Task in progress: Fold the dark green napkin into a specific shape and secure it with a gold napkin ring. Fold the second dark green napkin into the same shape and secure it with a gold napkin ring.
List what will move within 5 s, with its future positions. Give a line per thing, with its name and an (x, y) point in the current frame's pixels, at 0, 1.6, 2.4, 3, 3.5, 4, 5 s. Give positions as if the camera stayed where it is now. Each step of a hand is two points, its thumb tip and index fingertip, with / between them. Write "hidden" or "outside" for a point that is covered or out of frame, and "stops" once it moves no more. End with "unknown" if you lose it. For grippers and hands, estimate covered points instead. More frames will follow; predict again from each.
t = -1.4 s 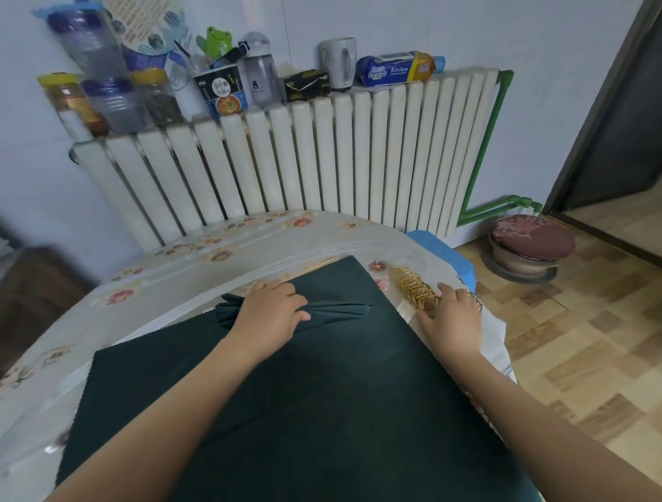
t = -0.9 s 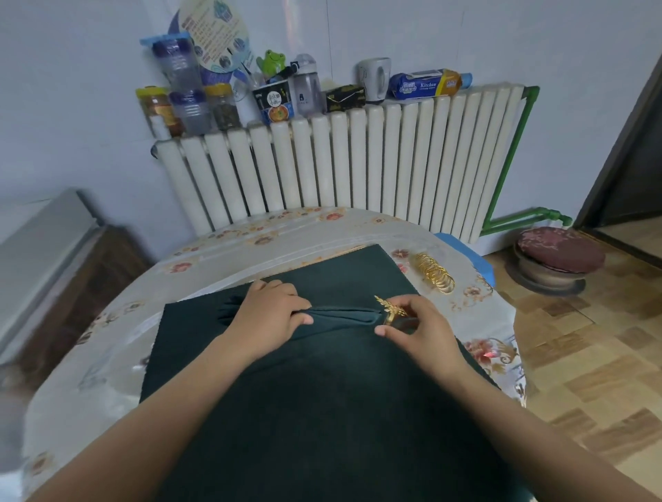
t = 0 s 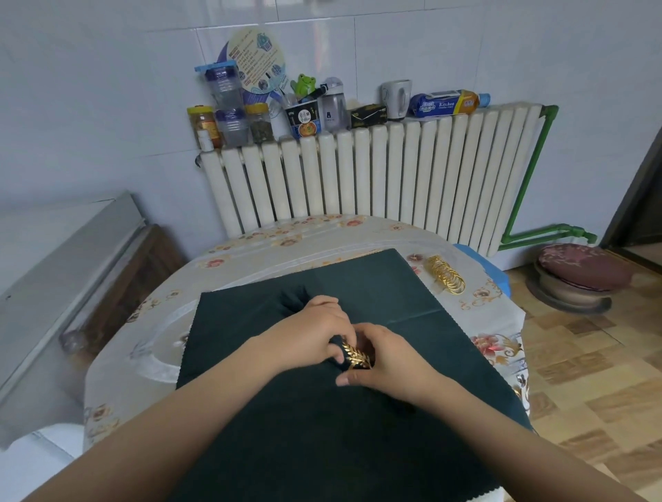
dark green napkin: (316, 323) (236, 244) (225, 242) stops
gold leaf napkin ring: (355, 356) (239, 250) (226, 246) stops
dark green napkin: (331, 388) (331, 388) (331, 388) (331, 388) (331, 388) (326, 382) (321, 355)
left hand: (349, 352)/(357, 345) (224, 245)/(229, 245) unknown
right hand: (335, 377)/(341, 340) (245, 240)/(244, 242) (237, 240)/(239, 242) (289, 286)/(287, 282) (375, 486)/(355, 414) (369, 456)/(381, 451) (321, 357)/(317, 338)

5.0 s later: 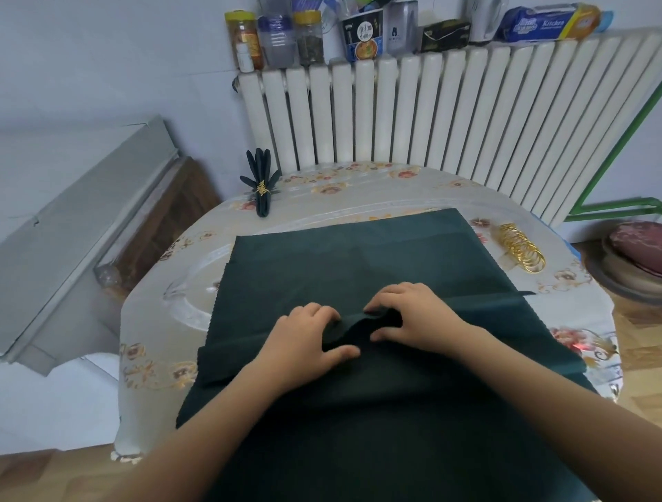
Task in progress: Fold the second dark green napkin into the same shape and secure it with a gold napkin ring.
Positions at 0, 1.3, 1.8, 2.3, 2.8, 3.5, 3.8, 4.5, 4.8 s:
dark green napkin: (367, 326) (358, 311) (365, 305) stops
left hand: (355, 345)/(340, 316) (323, 261)/(321, 254) (365, 328)/(364, 296) (351, 345)/(345, 307) (359, 354)/(350, 308) (362, 356)/(356, 310) (318, 344)/(331, 308) (282, 272)/(265, 257) (265, 276)/(268, 269)
right hand: (367, 328)/(362, 306) (364, 244)/(365, 246) (364, 247)/(361, 237) (380, 312)/(383, 282) (370, 343)/(361, 302) (402, 319)/(404, 287) (353, 337)/(351, 299) (349, 342)/(352, 321) (350, 342)/(351, 323)

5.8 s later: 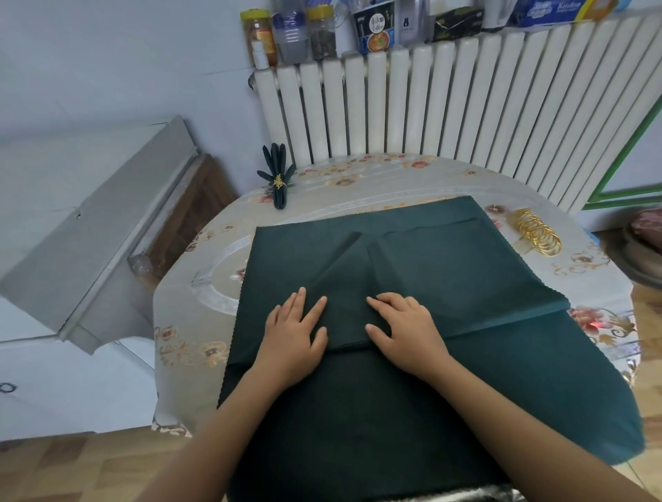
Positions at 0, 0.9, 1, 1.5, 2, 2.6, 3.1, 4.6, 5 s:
dark green napkin: (374, 292) (387, 289) (388, 290) (389, 294) (396, 297) (388, 293) (388, 298) (378, 297) (380, 287)
left hand: (325, 322)/(324, 290) (356, 299)/(354, 269) (367, 279)/(365, 253) (371, 265)/(367, 241) (370, 262)/(366, 239) (372, 257)/(363, 235) (385, 266)/(381, 244) (338, 353)/(333, 346) (340, 297)/(341, 301)
right hand: (365, 317)/(367, 287) (378, 339)/(378, 327) (379, 340)/(378, 328) (401, 267)/(400, 271) (441, 235)/(449, 226) (406, 297)/(392, 286) (420, 328)/(422, 324) (388, 334)/(401, 338) (375, 326)/(397, 335)

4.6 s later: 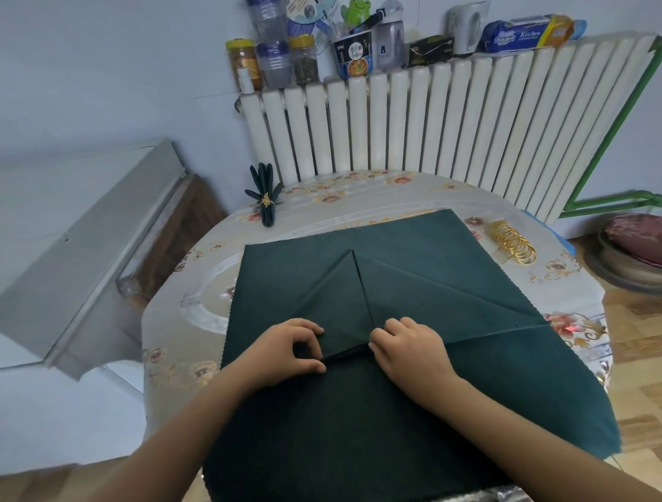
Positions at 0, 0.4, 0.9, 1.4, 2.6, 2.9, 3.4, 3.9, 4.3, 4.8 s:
dark green napkin: (364, 311) (366, 301) (380, 300) (376, 298) (375, 296) (378, 304) (378, 300) (371, 300) (362, 299) (354, 302)
left hand: (326, 368)/(322, 361) (327, 312)/(328, 316) (361, 293)/(366, 277) (329, 261)/(337, 250) (369, 334)/(380, 319) (387, 352)/(384, 337) (397, 338)/(386, 336) (390, 340)/(373, 354) (386, 341)/(381, 308) (381, 337)/(378, 314)
right hand: (375, 346)/(388, 350) (362, 339)/(384, 347) (371, 343)/(384, 341) (371, 340)/(384, 342) (379, 343)/(376, 325) (422, 343)/(410, 333) (439, 330)/(434, 321) (391, 273)/(389, 260) (364, 270)/(362, 243) (362, 268)/(364, 256)

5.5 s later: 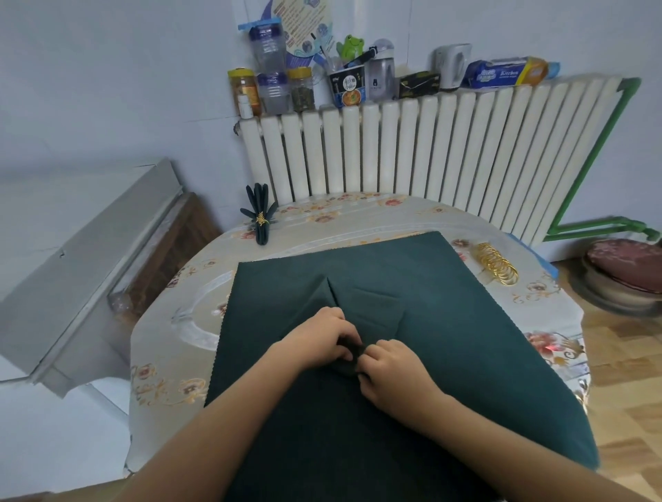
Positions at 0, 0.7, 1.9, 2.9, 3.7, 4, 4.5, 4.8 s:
dark green napkin: (350, 323) (349, 358) (337, 358) (338, 347) (350, 346) (355, 345) (353, 349) (349, 349)
left hand: (352, 354)/(362, 340) (368, 365)/(359, 320) (328, 403)/(337, 379) (314, 356)/(312, 345) (368, 330)/(383, 315) (370, 326)/(374, 320) (359, 339)/(366, 320) (354, 347)/(368, 321)
right hand: (360, 388)/(364, 386) (397, 365)/(373, 328) (370, 394)/(369, 377) (369, 349)/(370, 351) (373, 346)/(363, 340) (371, 348)/(364, 345) (375, 368)/(376, 352) (376, 366)/(376, 357)

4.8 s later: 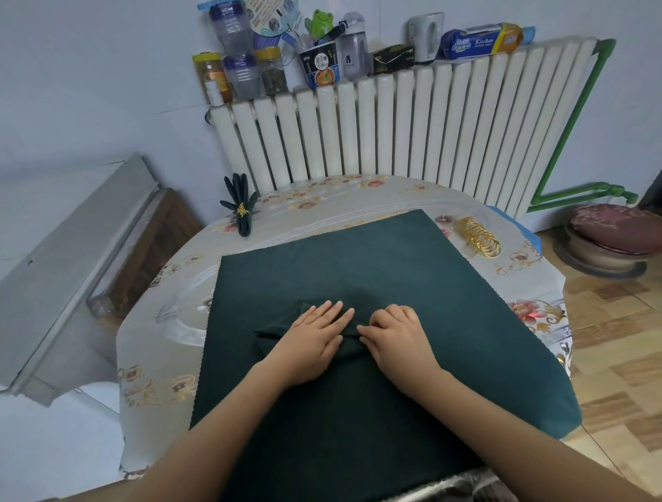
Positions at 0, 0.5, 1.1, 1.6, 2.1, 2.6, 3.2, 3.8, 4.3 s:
dark green napkin: (336, 333) (337, 333) (337, 336) (339, 341) (340, 336) (336, 336) (325, 329) (314, 334) (315, 336)
left hand: (340, 331)/(353, 304) (344, 333)/(353, 309) (342, 334)/(344, 328) (346, 338)/(343, 334) (342, 341)/(341, 311) (344, 341)/(335, 328) (328, 329)/(330, 322) (299, 345)/(283, 330) (312, 349)/(312, 335)
right hand: (364, 348)/(364, 339) (382, 336)/(379, 325) (392, 333)/(387, 338) (360, 337)/(371, 329) (352, 337)/(363, 319) (353, 333)/(366, 327) (343, 335)/(349, 322) (346, 326)/(335, 313) (341, 339)/(341, 336)

